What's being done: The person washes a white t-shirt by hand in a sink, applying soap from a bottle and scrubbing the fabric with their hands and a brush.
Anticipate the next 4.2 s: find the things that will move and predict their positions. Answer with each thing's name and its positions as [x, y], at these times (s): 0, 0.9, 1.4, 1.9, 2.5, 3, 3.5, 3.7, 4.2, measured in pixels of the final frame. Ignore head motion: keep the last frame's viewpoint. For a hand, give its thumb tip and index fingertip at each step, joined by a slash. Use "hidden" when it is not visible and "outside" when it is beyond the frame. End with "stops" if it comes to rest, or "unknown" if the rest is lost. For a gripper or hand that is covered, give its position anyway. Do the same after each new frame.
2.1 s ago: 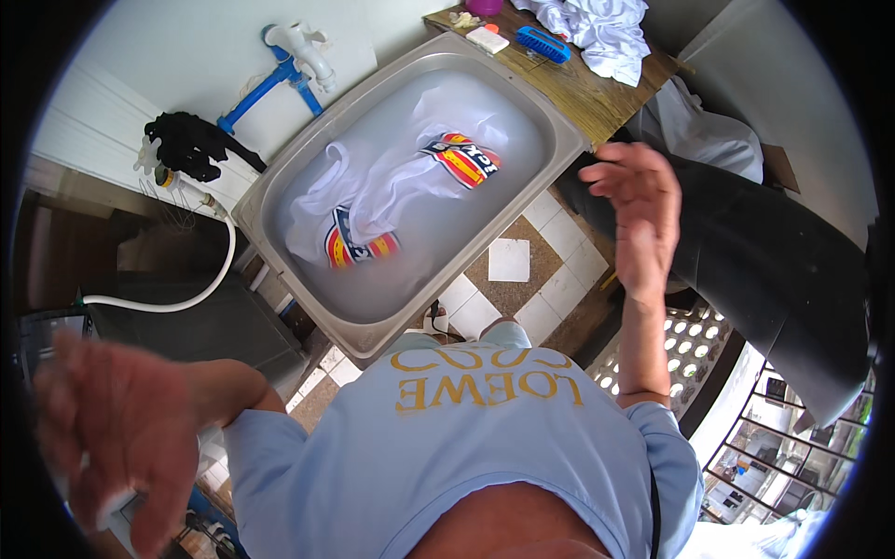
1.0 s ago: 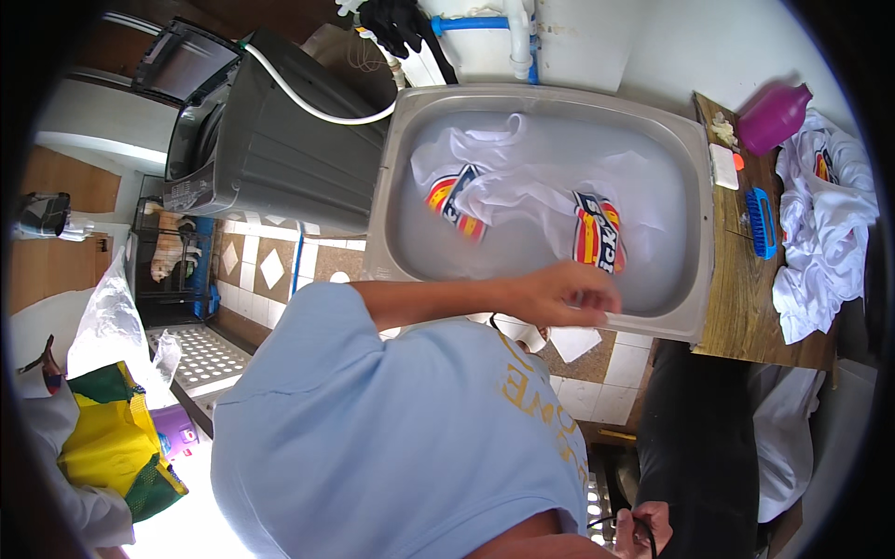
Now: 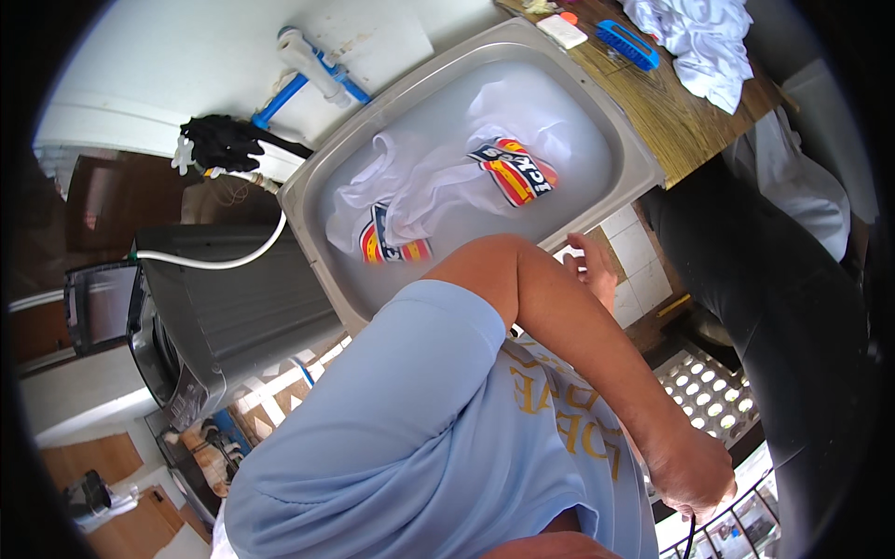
white t-shirt with Dickies logo: [496, 162] [496, 162] [496, 162] [496, 162] [478, 176] [468, 177] [495, 171] [488, 165] [511, 175]
left hand: [679, 518]/[683, 510] [742, 450]/[757, 451] unknown
right hand: [573, 263]/[575, 242] [745, 287]/[720, 219] unknown

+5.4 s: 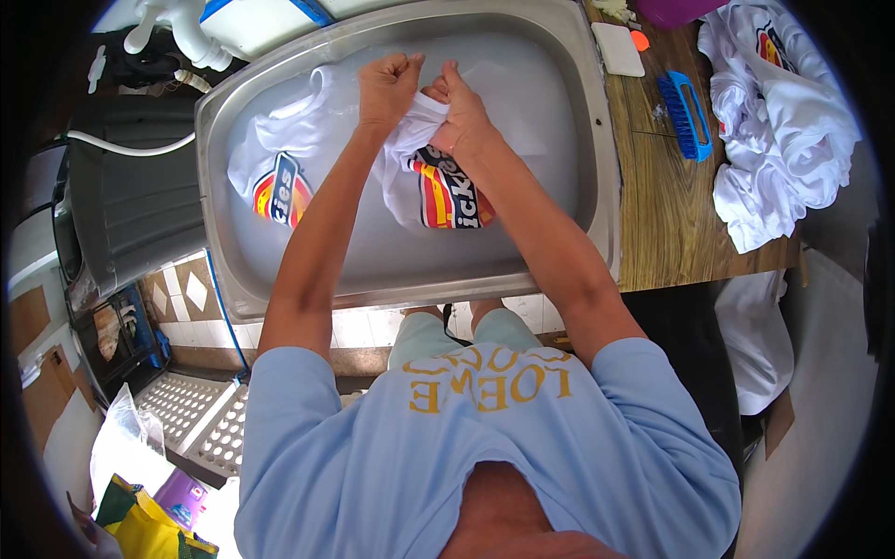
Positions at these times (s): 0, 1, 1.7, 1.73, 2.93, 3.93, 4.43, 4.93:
white t-shirt with Dickies logo: [431, 170] [449, 184] [435, 174] [434, 170] [487, 150] [486, 110] [469, 145] [468, 144]
left hand: [421, 56]/[400, 82] [471, 84]/[469, 85] [431, 62]/[423, 73] [433, 59]/[422, 73] [585, 30]/[587, 20] [524, 47]/[527, 44] [452, 87]/[462, 83] [441, 81]/[447, 88]
right hand: [451, 60]/[444, 87] [468, 65]/[440, 76] [456, 64]/[446, 86] [461, 60]/[451, 84] [544, 69]/[509, 57] [564, 68]/[534, 47] [492, 72]/[477, 89] [490, 84]/[488, 85]

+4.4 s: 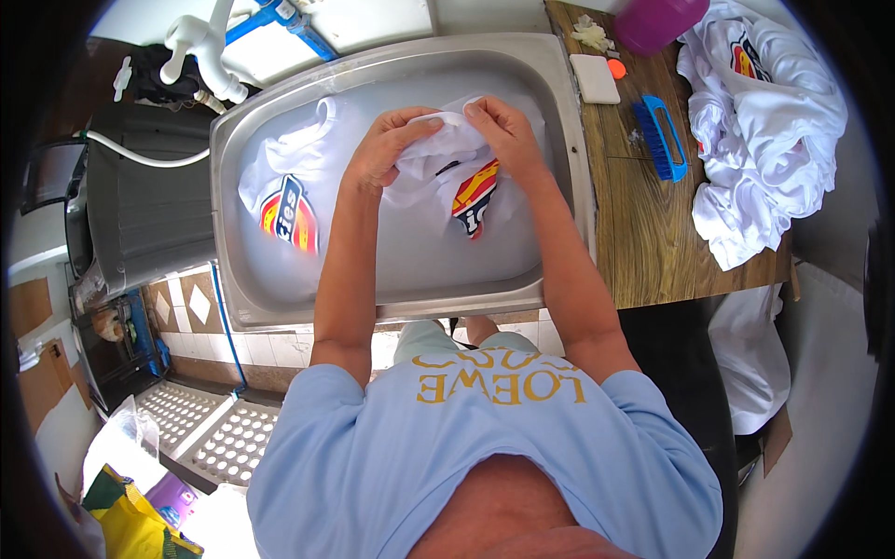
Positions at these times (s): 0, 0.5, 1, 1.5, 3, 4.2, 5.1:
white t-shirt with Dickies logo: [454, 175] [453, 174] [470, 167] [522, 180] [530, 182] stops
left hand: [438, 122]/[448, 118] [428, 117]/[434, 123] [463, 113]/[468, 109] [604, 145]/[609, 141] [606, 159]/[606, 146] stops
right hand: [475, 107]/[463, 123] [472, 118]/[470, 120] [515, 126]/[513, 115] [621, 184]/[625, 181] [614, 187]/[618, 188] stops

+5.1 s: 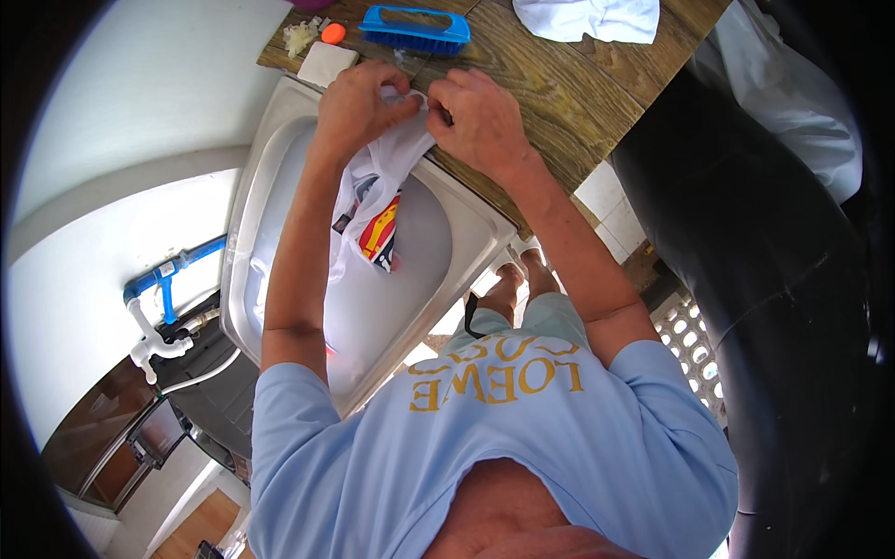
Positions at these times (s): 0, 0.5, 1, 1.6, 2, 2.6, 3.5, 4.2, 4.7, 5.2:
white t-shirt with Dickies logo: [372, 193] [373, 194] [372, 193] [372, 194] [373, 195] [373, 195] [377, 213] [361, 206] [362, 213] [372, 207]
blue scrub brush: [414, 29] [414, 29] [414, 29] [414, 29] [414, 29] [414, 29] [414, 29] [404, 22] [437, 80] [425, 75]
left hand: [408, 99]/[397, 86] [412, 99]/[399, 89] [405, 97]/[400, 87] [406, 96]/[399, 86] [410, 97]/[402, 88] [408, 98]/[402, 86] [412, 103]/[404, 88] [448, 120]/[414, 100] [445, 125]/[415, 100] [457, 117]/[412, 84]
right hand: [438, 113]/[442, 109] [438, 114]/[442, 110] [437, 114]/[441, 109] [438, 114]/[442, 110] [438, 111]/[441, 109] [437, 115]/[442, 109] [440, 109]/[443, 105] [427, 28]/outside [448, 109]/[441, 47] [422, 97]/[426, 46]

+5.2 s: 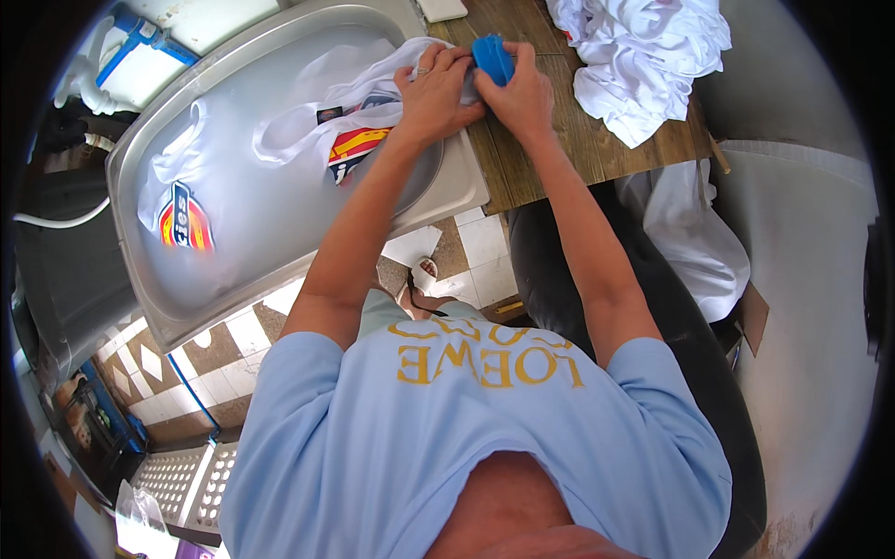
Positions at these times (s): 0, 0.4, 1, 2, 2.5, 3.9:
blue scrub brush: [494, 61] [492, 59] [497, 98] [486, 53] [493, 89] [483, 56]
right hand: [479, 72]/[509, 48] [477, 72]/[504, 46] [485, 107]/[506, 78] [475, 63]/[495, 39] [484, 101]/[502, 72] [473, 71]/[493, 43]

